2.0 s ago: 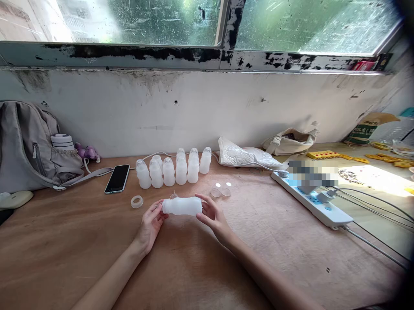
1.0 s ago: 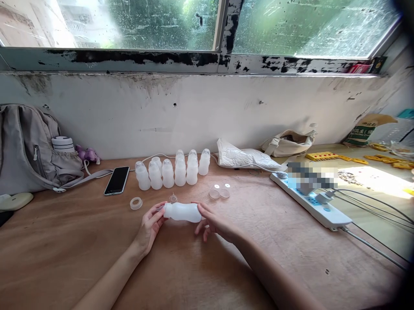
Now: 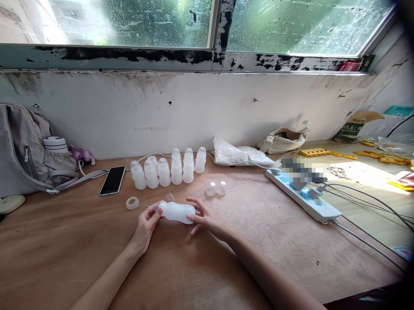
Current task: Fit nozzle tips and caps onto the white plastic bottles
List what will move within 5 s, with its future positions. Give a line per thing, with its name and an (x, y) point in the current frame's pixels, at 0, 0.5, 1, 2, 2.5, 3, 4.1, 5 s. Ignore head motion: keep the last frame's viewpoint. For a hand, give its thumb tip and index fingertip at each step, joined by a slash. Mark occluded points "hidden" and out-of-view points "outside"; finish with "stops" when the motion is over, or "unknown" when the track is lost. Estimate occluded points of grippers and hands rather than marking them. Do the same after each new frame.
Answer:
white plastic bottle with nozzle: (177, 212) (180, 216) (178, 221) (172, 238) (176, 236) (169, 216) (167, 215) (168, 227)
clear plastic cap: (210, 189) (210, 189) (210, 189) (210, 189) (210, 189) (210, 189) (192, 205) (194, 226)
left hand: (161, 209)/(163, 200) (165, 213)/(166, 204) (160, 208)/(166, 204) (164, 221)/(164, 222) (166, 220)/(164, 218) (169, 217)/(173, 212) (163, 210)/(164, 208) (166, 219)/(166, 220)
right hand: (189, 213)/(186, 201) (190, 205)/(186, 215) (182, 231)/(181, 214) (171, 258)/(171, 233) (178, 240)/(176, 238) (192, 206)/(188, 199) (200, 200)/(198, 197) (196, 204)/(192, 221)

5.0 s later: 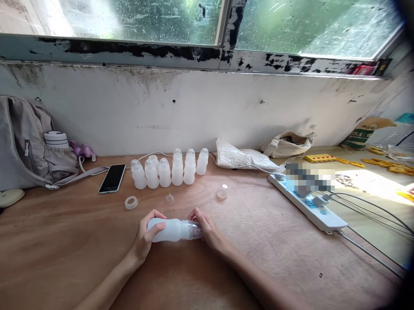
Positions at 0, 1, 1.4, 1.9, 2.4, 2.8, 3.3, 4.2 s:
white plastic bottle with nozzle: (167, 230) (169, 249) (170, 239) (171, 217) (158, 194) (167, 139) (165, 160) (166, 160)
clear plastic cap: (193, 230) (198, 253) (194, 242) (191, 214) (170, 177) (174, 127) (170, 137) (166, 153)
white screw collar ring: (131, 202) (131, 202) (131, 202) (131, 202) (131, 202) (137, 205) (145, 209) (150, 210)
left hand: (165, 221)/(164, 223) (165, 238)/(165, 240) (163, 229)/(163, 231) (161, 217)/(165, 210) (149, 210)/(149, 197) (135, 204)/(136, 198) (148, 212)/(151, 201) (153, 212)/(155, 203)
right hand: (196, 208)/(192, 224) (201, 239)/(190, 239) (192, 226)/(185, 232) (195, 208)/(192, 208) (165, 176)/(166, 175) (168, 127)/(172, 122) (162, 154)/(164, 151) (168, 202)/(168, 193)

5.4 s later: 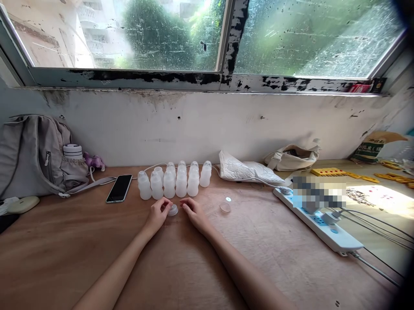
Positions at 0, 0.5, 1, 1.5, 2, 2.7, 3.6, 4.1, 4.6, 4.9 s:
clear nozzle tip: (182, 205) (178, 206) (177, 208) (178, 211) (177, 210) (177, 210) (178, 213) (178, 213) (176, 208) (176, 208)
left hand: (172, 204)/(172, 206) (171, 202)/(174, 200) (176, 210)/(175, 210) (178, 208)/(179, 209) (176, 207)/(175, 207) (176, 209)/(178, 204) (178, 209)/(178, 210) (178, 212)/(178, 212) (176, 207)/(175, 207) (178, 211)/(175, 206)

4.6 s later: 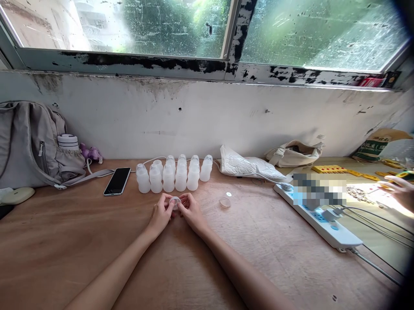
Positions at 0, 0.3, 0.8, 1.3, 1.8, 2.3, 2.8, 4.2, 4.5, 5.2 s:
white plastic bottle: (158, 168) (158, 168) (158, 168) (158, 168) (158, 168) (158, 168) (158, 168) (166, 137) (174, 198) (184, 207)
white screw collar ring: (175, 202) (176, 201) (176, 202) (171, 202) (171, 205) (172, 202) (176, 200) (178, 198) (183, 197) (187, 195)
clear nozzle tip: (175, 202) (176, 202) (176, 203) (173, 203) (175, 205) (176, 202) (181, 201) (183, 199) (186, 197) (190, 193)
left hand: (175, 201)/(174, 201) (177, 205)/(174, 200) (176, 204)/(174, 202) (174, 201)/(171, 198) (176, 206)/(176, 201) (179, 204)/(176, 200) (173, 184)/(173, 180) (171, 133)/(167, 125) (178, 190)/(178, 178) (192, 214)/(187, 204)
right hand: (179, 203)/(180, 200) (180, 203)/(181, 202) (179, 204)/(180, 203) (181, 200)/(177, 200) (181, 203)/(179, 200) (181, 200)/(181, 200) (185, 197)/(184, 198) (187, 196)/(187, 196) (190, 193)/(189, 194) (194, 191)/(193, 193)

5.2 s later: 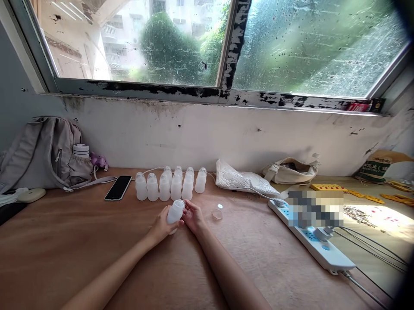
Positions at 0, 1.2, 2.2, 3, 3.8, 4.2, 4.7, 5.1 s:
white plastic bottle: (175, 214) (172, 210) (170, 213) (173, 206) (175, 220) (178, 214) (178, 214) (166, 207)
clear plastic cap: (217, 213) (217, 213) (217, 213) (217, 213) (217, 213) (217, 213) (217, 213) (209, 207)
left hand: (182, 222)/(179, 212) (176, 215)/(173, 208) (176, 213)/(175, 210) (180, 211)/(177, 207) (181, 222)/(184, 221) (181, 224)/(181, 220) (177, 221)/(174, 210) (167, 215)/(163, 210)
right hand: (186, 201)/(186, 203) (186, 194)/(187, 198) (178, 201)/(177, 196) (179, 196)/(179, 196) (174, 196)/(173, 198) (175, 201)/(175, 197) (176, 198)/(178, 193) (189, 194)/(190, 191)

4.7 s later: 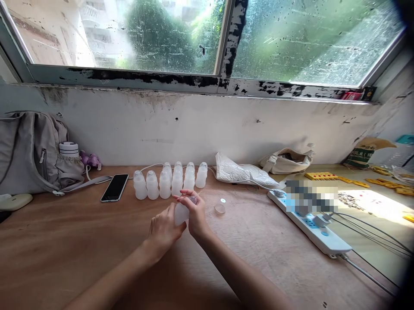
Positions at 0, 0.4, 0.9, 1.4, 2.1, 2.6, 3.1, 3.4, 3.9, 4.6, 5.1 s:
white plastic bottle: (182, 212) (169, 206) (167, 209) (170, 209) (172, 212) (171, 216) (174, 220) (176, 220) (175, 220) (171, 213) (170, 212)
clear plastic cap: (220, 207) (211, 202) (198, 195) (185, 203) (191, 208) (190, 213) (189, 216) (190, 216) (191, 215) (176, 202) (169, 201)
white screw collar ring: (190, 201) (177, 200) (176, 205) (179, 205) (183, 209) (183, 213) (185, 218) (186, 217) (186, 218) (175, 205) (170, 204)
clear nozzle tip: (193, 199) (182, 197) (182, 202) (184, 203) (189, 208) (188, 213) (190, 217) (190, 216) (191, 217) (176, 201) (170, 199)
left hand: (182, 219)/(178, 209) (170, 214)/(166, 209) (170, 220)/(166, 211) (172, 220)/(167, 211) (172, 222)/(168, 213) (169, 223)/(168, 217) (169, 229)/(168, 222) (170, 229)/(170, 221) (175, 231)/(176, 217) (179, 223)/(171, 210) (177, 206)/(171, 190)
right hand: (180, 197)/(182, 191) (193, 191)/(192, 188) (201, 192)/(201, 193) (191, 197)/(187, 197) (191, 185)/(184, 198) (188, 185)/(179, 206) (186, 187)/(181, 209) (186, 187)/(182, 209) (185, 189)/(182, 210) (197, 180)/(192, 191) (195, 183)/(190, 192)

